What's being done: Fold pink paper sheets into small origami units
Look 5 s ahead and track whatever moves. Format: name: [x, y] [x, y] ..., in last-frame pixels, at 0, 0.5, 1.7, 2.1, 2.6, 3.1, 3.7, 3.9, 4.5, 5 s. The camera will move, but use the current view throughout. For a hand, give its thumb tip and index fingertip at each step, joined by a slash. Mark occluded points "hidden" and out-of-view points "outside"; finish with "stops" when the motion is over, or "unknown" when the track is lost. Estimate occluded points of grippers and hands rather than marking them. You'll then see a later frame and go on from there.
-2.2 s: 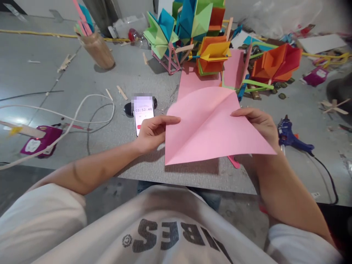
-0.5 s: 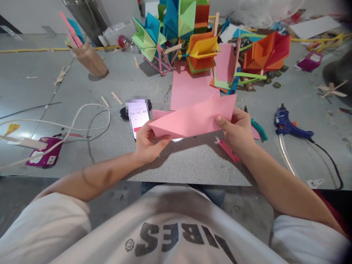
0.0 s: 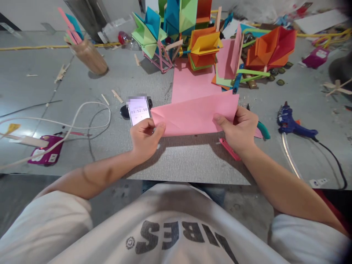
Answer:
creased pink paper sheet: [194, 116] [187, 149] [181, 164] [182, 161] [182, 157] [183, 155] [183, 156] [183, 155] [181, 157] [185, 163]
left hand: [166, 122]/[158, 133] [176, 145]/[180, 129] [187, 135]/[179, 141] [179, 127]/[174, 141] [188, 136]/[183, 147] [182, 134]/[180, 148] [179, 134]/[176, 150] [178, 130]/[176, 143] [178, 128]/[175, 140] [185, 138]/[183, 144]
right hand: [211, 115]/[223, 119] [200, 139]/[204, 133] [186, 142]/[191, 135] [185, 143]/[187, 146] [187, 133]/[189, 138] [204, 123]/[195, 139] [196, 126]/[202, 143] [196, 126]/[201, 142] [192, 133]/[194, 142] [188, 133]/[197, 143]

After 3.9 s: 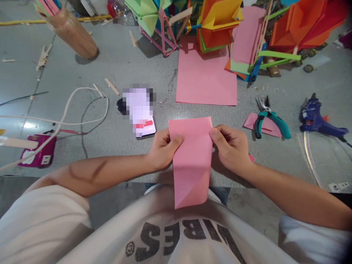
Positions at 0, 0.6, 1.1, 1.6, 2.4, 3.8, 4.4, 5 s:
creased pink paper sheet: [192, 161] [190, 162] [194, 168] [192, 168] [191, 169] [194, 161] [193, 150] [191, 145]
left hand: [187, 132]/[183, 144] [187, 130]/[182, 141] [195, 140]/[191, 145] [192, 135]/[185, 148] [187, 131]/[181, 146] [187, 131]/[186, 139] [188, 130]/[185, 139] [182, 126]/[183, 135]
right hand: [210, 127]/[213, 144] [204, 135]/[204, 144] [199, 135]/[207, 144] [199, 135]/[208, 146] [206, 129]/[211, 138] [206, 129]/[218, 144] [205, 131]/[216, 144] [200, 133]/[213, 145]

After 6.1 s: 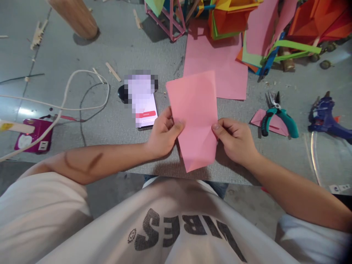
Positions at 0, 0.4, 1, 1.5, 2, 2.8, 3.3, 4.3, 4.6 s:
creased pink paper sheet: [195, 120] [205, 112] [213, 109] [214, 111] [224, 108] [219, 111] [215, 114] [199, 131] [203, 145]
left hand: [186, 118]/[184, 113] [194, 129]/[191, 121] [201, 134]/[189, 137] [203, 132]/[187, 138] [203, 137]/[190, 137] [205, 137]/[185, 141] [207, 138]/[186, 141] [198, 120]/[194, 132] [203, 134]/[199, 144]
right hand: [210, 123]/[219, 138] [217, 118]/[222, 133] [215, 124]/[214, 132] [212, 126]/[216, 136] [213, 127]/[216, 138] [203, 139]/[209, 131] [203, 133]/[221, 117] [203, 134]/[203, 131] [208, 126]/[207, 130]

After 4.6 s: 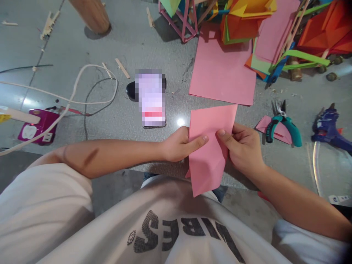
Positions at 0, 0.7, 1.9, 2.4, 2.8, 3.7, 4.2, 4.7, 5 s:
creased pink paper sheet: [210, 148] [213, 158] [208, 164] [213, 163] [213, 167] [209, 151] [203, 137] [200, 130] [202, 129]
left hand: [211, 137]/[205, 147] [215, 142]/[205, 152] [208, 131]/[191, 149] [211, 134]/[196, 151] [211, 135]/[195, 152] [193, 117]/[199, 125] [209, 131]/[203, 124] unknown
right hand: [216, 129]/[213, 133] [230, 118]/[226, 136] [208, 134]/[208, 138] [229, 120]/[237, 145] [227, 118]/[231, 139] [219, 127]/[229, 144] [218, 126]/[226, 142] [218, 127]/[228, 145] [218, 126]/[231, 142]

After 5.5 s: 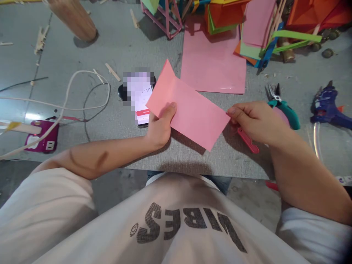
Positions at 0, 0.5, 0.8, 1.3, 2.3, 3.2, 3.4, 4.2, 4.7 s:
creased pink paper sheet: [189, 111] [203, 122] [218, 110] [215, 137] [191, 153] [192, 150] [193, 150] [191, 146] [191, 144]
left hand: [176, 101]/[173, 103] [179, 105]/[179, 102] [188, 122]/[179, 112] [201, 138]/[200, 129] [199, 124]/[191, 137] [192, 127]/[198, 124] [195, 135]/[198, 132] [196, 139]/[194, 126] [194, 140]/[193, 124]
right hand: [222, 108]/[230, 124] [224, 126]/[219, 126] [242, 102]/[240, 107] [221, 114]/[235, 120] [197, 127]/[217, 134] [212, 126]/[225, 134] [212, 126]/[226, 134] [215, 123]/[208, 119] [216, 130]/[216, 119]

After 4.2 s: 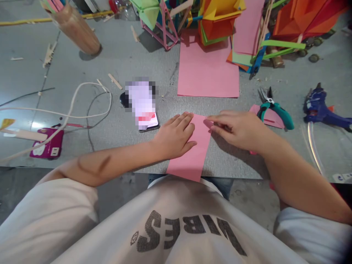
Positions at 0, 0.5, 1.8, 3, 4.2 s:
creased pink paper sheet: [190, 148] [191, 147] [191, 146] [191, 141] [192, 138]
left hand: [195, 142]/[193, 129] [193, 142]/[191, 127] [193, 142]/[202, 125] [195, 150]/[200, 120] [196, 147]/[200, 117]
right hand: [212, 125]/[206, 122] [214, 132]/[213, 121] [219, 147]/[208, 144] unknown

